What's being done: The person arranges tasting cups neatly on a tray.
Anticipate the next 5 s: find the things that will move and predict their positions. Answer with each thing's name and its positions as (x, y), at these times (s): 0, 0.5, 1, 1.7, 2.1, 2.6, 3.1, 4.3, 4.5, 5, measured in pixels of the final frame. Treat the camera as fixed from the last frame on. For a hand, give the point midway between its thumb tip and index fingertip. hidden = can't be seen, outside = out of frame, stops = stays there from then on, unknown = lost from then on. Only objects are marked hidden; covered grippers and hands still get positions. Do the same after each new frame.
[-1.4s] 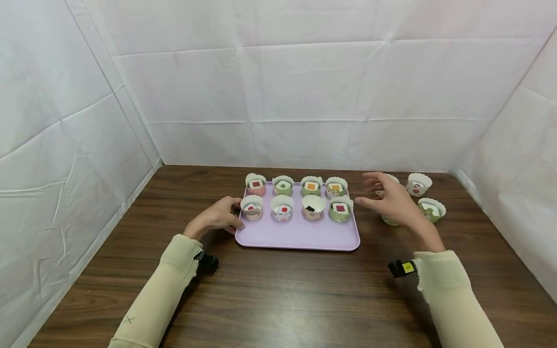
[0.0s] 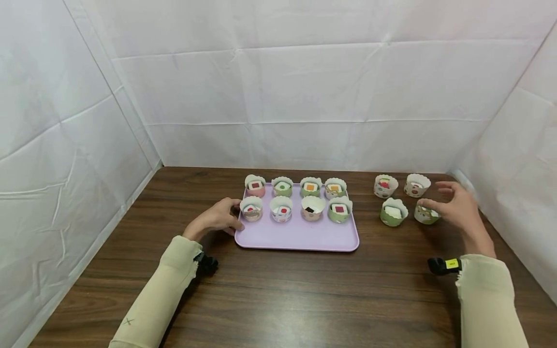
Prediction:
green paper cup with green-centered sushi: (427, 212) (427, 212) (428, 211) (429, 210) (430, 210) (434, 206) (432, 198) (388, 195) (380, 197) (369, 199)
right hand: (425, 190) (421, 199) (420, 202) (422, 206) (424, 206) (427, 201) (424, 191) (380, 191) (373, 193) (362, 197)

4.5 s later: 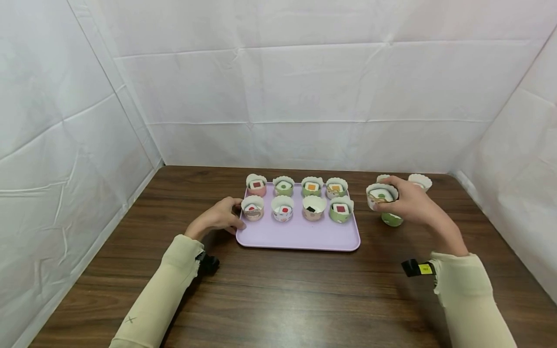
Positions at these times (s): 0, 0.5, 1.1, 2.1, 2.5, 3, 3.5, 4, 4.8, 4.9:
green paper cup with green-centered sushi: (381, 197) (370, 199) (348, 205) (276, 218) (256, 222) (248, 227) stops
right hand: (374, 192) (364, 197) (344, 203) (275, 218) (257, 221) (251, 223) (251, 224) (252, 225) (261, 225) (263, 226)

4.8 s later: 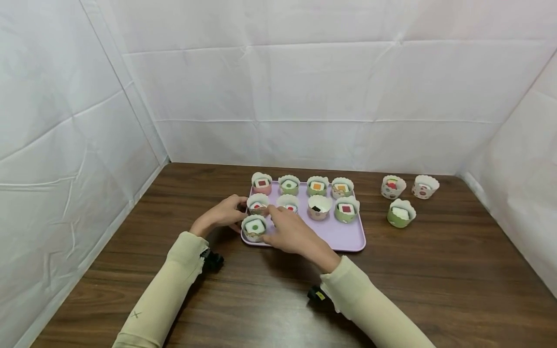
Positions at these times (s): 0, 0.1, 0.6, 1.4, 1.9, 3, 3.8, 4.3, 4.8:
right hand: (266, 224) (268, 225) (294, 226) (367, 200) (396, 192) (393, 204) (394, 208) (395, 208) (395, 203)

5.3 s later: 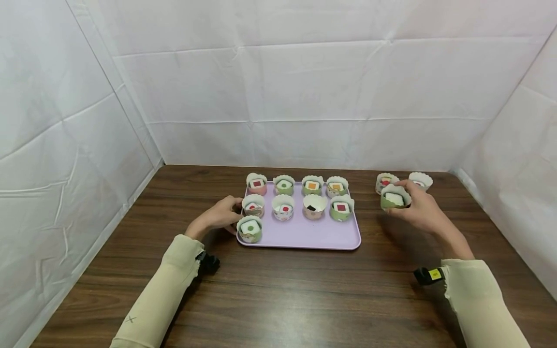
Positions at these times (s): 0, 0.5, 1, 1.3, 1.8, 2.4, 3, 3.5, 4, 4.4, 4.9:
green paper cup with plain white sushi: (394, 199) (392, 199) (386, 198) (382, 199) (371, 199) (355, 202) (323, 206) (298, 214) (284, 225) (284, 229) (285, 230)
right hand: (388, 196) (385, 195) (379, 195) (377, 195) (365, 198) (350, 202) (320, 205) (294, 213) (282, 222) (283, 228) (285, 228)

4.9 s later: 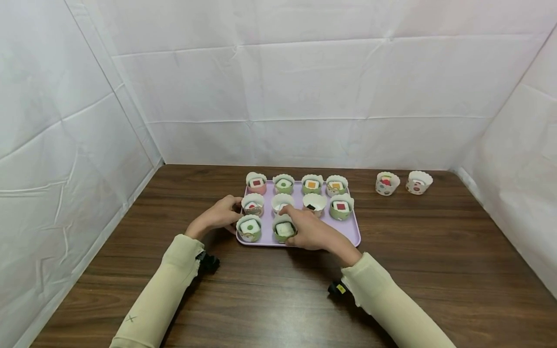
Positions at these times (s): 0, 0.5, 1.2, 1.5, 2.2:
right hand: (284, 227) (283, 227) (288, 221) (289, 217) (303, 199)

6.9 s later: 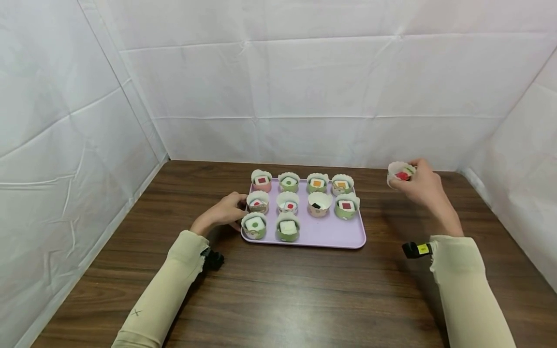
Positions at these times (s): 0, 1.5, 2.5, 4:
white paper cup with red sushi: (401, 175) (345, 195) (324, 225) (322, 229)
right hand: (397, 172) (341, 194) (322, 225) (332, 221)

